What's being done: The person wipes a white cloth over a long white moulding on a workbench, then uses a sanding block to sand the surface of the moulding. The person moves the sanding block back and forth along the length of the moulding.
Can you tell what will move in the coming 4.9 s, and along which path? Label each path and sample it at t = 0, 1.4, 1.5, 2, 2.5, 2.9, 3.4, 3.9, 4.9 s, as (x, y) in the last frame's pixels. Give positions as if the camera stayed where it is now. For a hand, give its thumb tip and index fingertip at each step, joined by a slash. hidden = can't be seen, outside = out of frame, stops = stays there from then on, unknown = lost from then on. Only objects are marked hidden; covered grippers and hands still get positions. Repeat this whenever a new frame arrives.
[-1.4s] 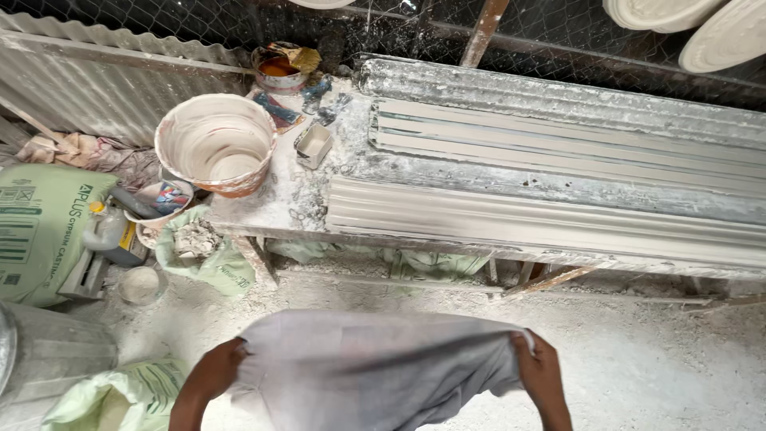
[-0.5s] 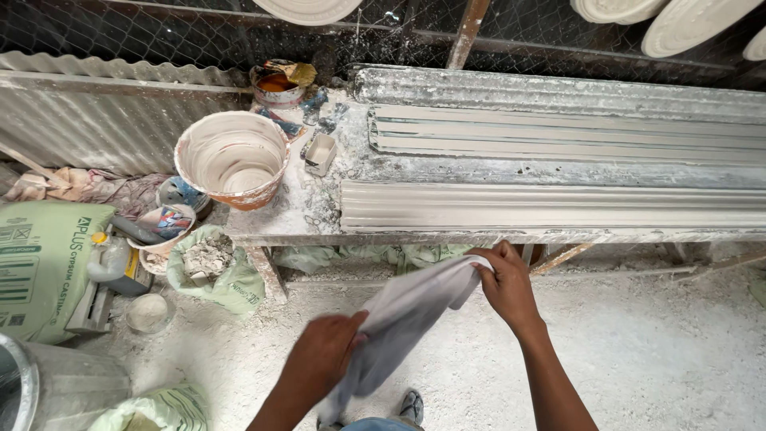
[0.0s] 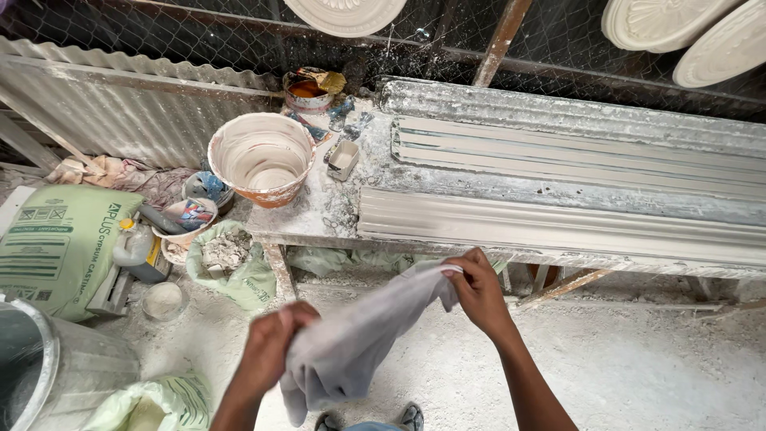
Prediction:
white cloth: (359, 335) (387, 294) (389, 282) (388, 337) (363, 300) (413, 360) (384, 381) (388, 336) (370, 332)
left hand: (292, 305)/(322, 320) (412, 267)/(414, 261) (408, 267)/(409, 262) (396, 281)/(398, 276) (405, 309)/(415, 298) (433, 366)/(445, 355) (399, 354)/(412, 343) (427, 324)/(427, 304) (391, 308)/(404, 289)
right hand: (448, 270)/(439, 267) (427, 246)/(390, 247) (428, 263)/(392, 258) (373, 320)/(390, 303) (399, 349)/(405, 345) (365, 370)/(364, 369) (375, 404)/(365, 404) (395, 314)/(405, 283) (388, 370)/(383, 327)

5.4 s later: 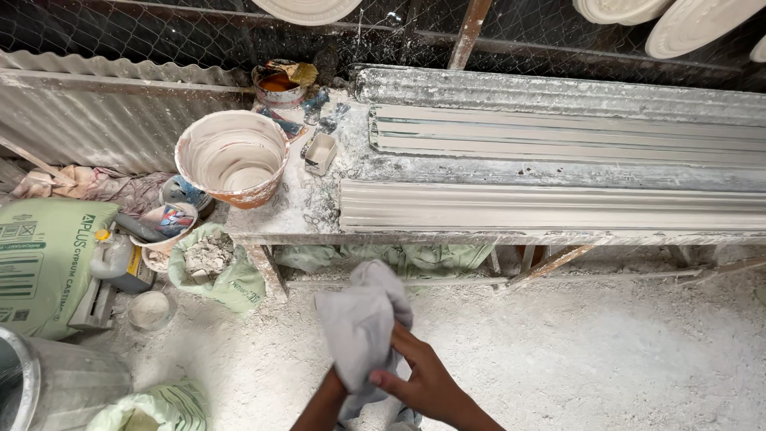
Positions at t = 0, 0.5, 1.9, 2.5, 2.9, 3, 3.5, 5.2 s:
white cloth: (363, 326) (431, 334) (513, 289) (483, 307) (502, 279) (510, 269) (476, 239) outside
left hand: (386, 303)/(400, 285) (442, 304)/(458, 285) (439, 294)/(496, 288) (534, 311)/(499, 262) (529, 325)/(503, 281) (523, 319)/(503, 275) (482, 265)/(475, 237) outside
right hand: (375, 379)/(372, 327) (448, 310)/(430, 290) (519, 278)/(503, 249) (511, 289)/(494, 261) (514, 260)/(491, 235) (533, 250)/(511, 220) (490, 242)/(491, 203) (437, 189)/(433, 189)

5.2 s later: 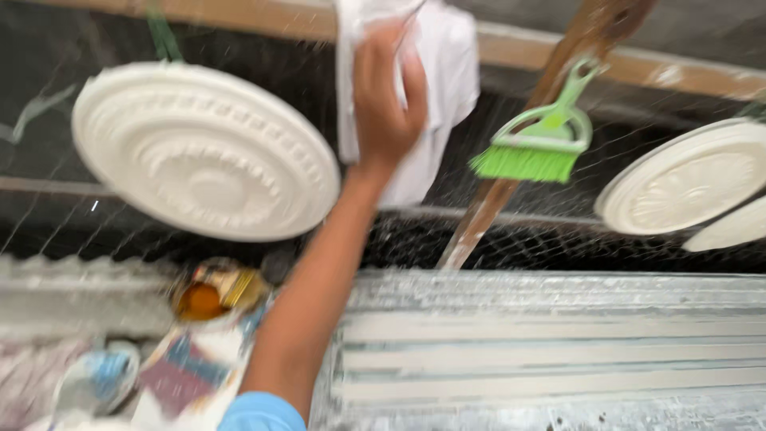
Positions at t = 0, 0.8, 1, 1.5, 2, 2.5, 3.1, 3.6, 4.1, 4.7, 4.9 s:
white cloth: (419, 96) (399, 167) stops
small rectangular plastic container: outside outside outside outside (268, 423) (288, 408) outside outside outside outside outside
left hand: (403, 115)/(403, 92) outside outside outside outside outside outside outside outside outside outside
right hand: (429, 427)/(424, 414) outside outside outside outside (295, 427)/(305, 428) outside outside (153, 428)/(162, 429) unknown

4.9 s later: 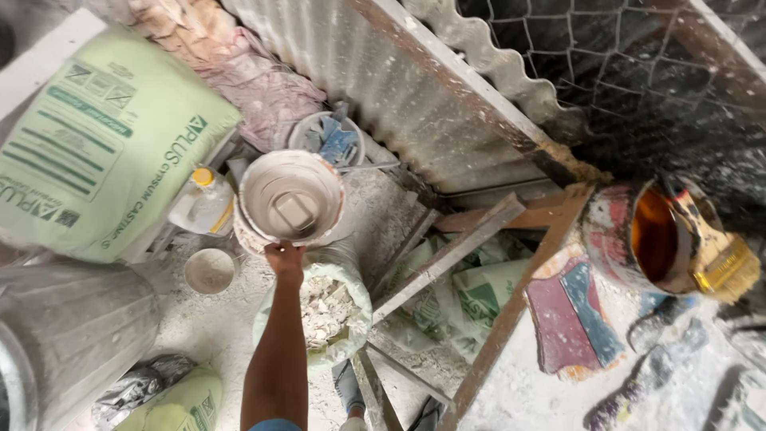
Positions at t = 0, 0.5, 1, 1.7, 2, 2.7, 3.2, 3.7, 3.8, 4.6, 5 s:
putty knife with a dark handle: (634, 389) (634, 389) (618, 364) (427, 379) (472, 430) outside (459, 382) outside outside (625, 420) outside
left hand: (286, 228)/(280, 231) (320, 265)/(308, 253) (552, 369)/(563, 352) (403, 351)/(395, 326) (424, 386)/(400, 362) (439, 402)/(434, 391) (431, 325)/(442, 324) outside/(445, 404) outside/(450, 409) (568, 398)/(547, 377) (577, 429)/(562, 390)

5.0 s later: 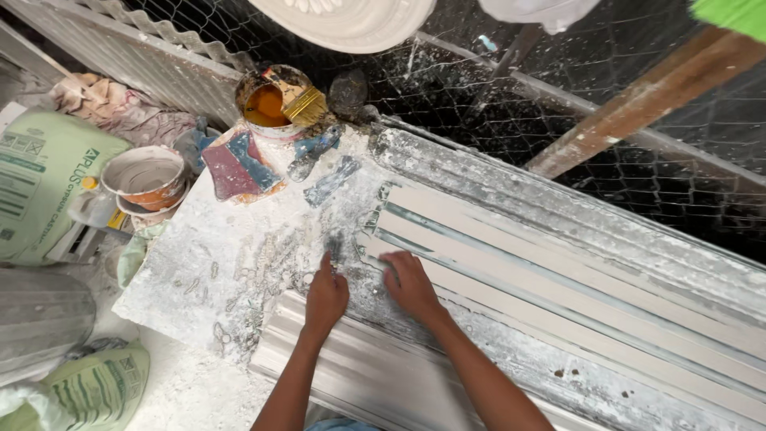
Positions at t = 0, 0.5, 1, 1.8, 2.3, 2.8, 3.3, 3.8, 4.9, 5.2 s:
putty knife with a dark handle: (333, 257) (345, 268) (353, 267) (352, 264) (352, 262) (354, 259) (350, 269) (354, 257) (363, 242) (364, 239)
left hand: (338, 276)/(326, 253) (338, 302)/(349, 268) (343, 299)/(359, 269) (334, 296)/(357, 268) (337, 292)/(358, 265) (345, 285)/(362, 259) (341, 302)/(356, 270) (342, 298)/(356, 264) (351, 275)/(368, 244) (352, 271)/(367, 243)
right hand: (389, 272)/(383, 258) (368, 241)/(363, 236) (393, 260)/(393, 255) stops

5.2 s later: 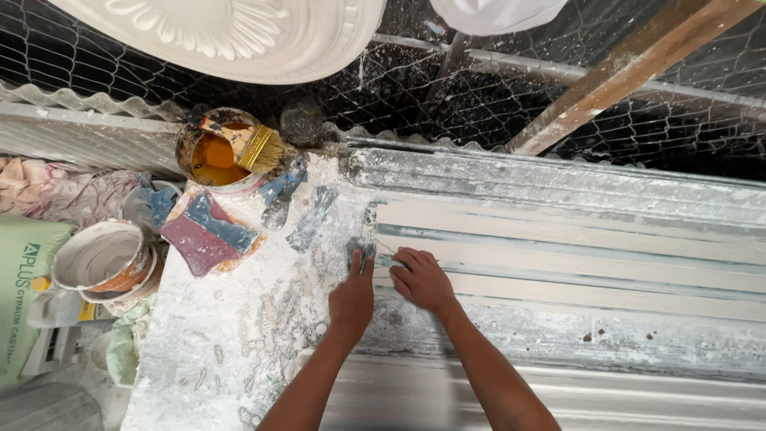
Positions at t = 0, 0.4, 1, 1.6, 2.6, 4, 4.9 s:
putty knife with a dark handle: (360, 259) (359, 256) (358, 250) (358, 233) (360, 219) (359, 272) (357, 297)
left hand: (358, 294)/(364, 262) (359, 288)/(365, 255) (359, 273)/(365, 244) (357, 257)/(366, 231) (361, 247)/(365, 223) (361, 302)/(363, 265) (327, 331)/(361, 303)
right hand: (395, 278)/(395, 271) (395, 278)/(395, 272) (394, 278)/(395, 272) (395, 279)/(395, 274) (393, 280)/(394, 275) (397, 277)/(396, 272) (436, 295)/(432, 276)

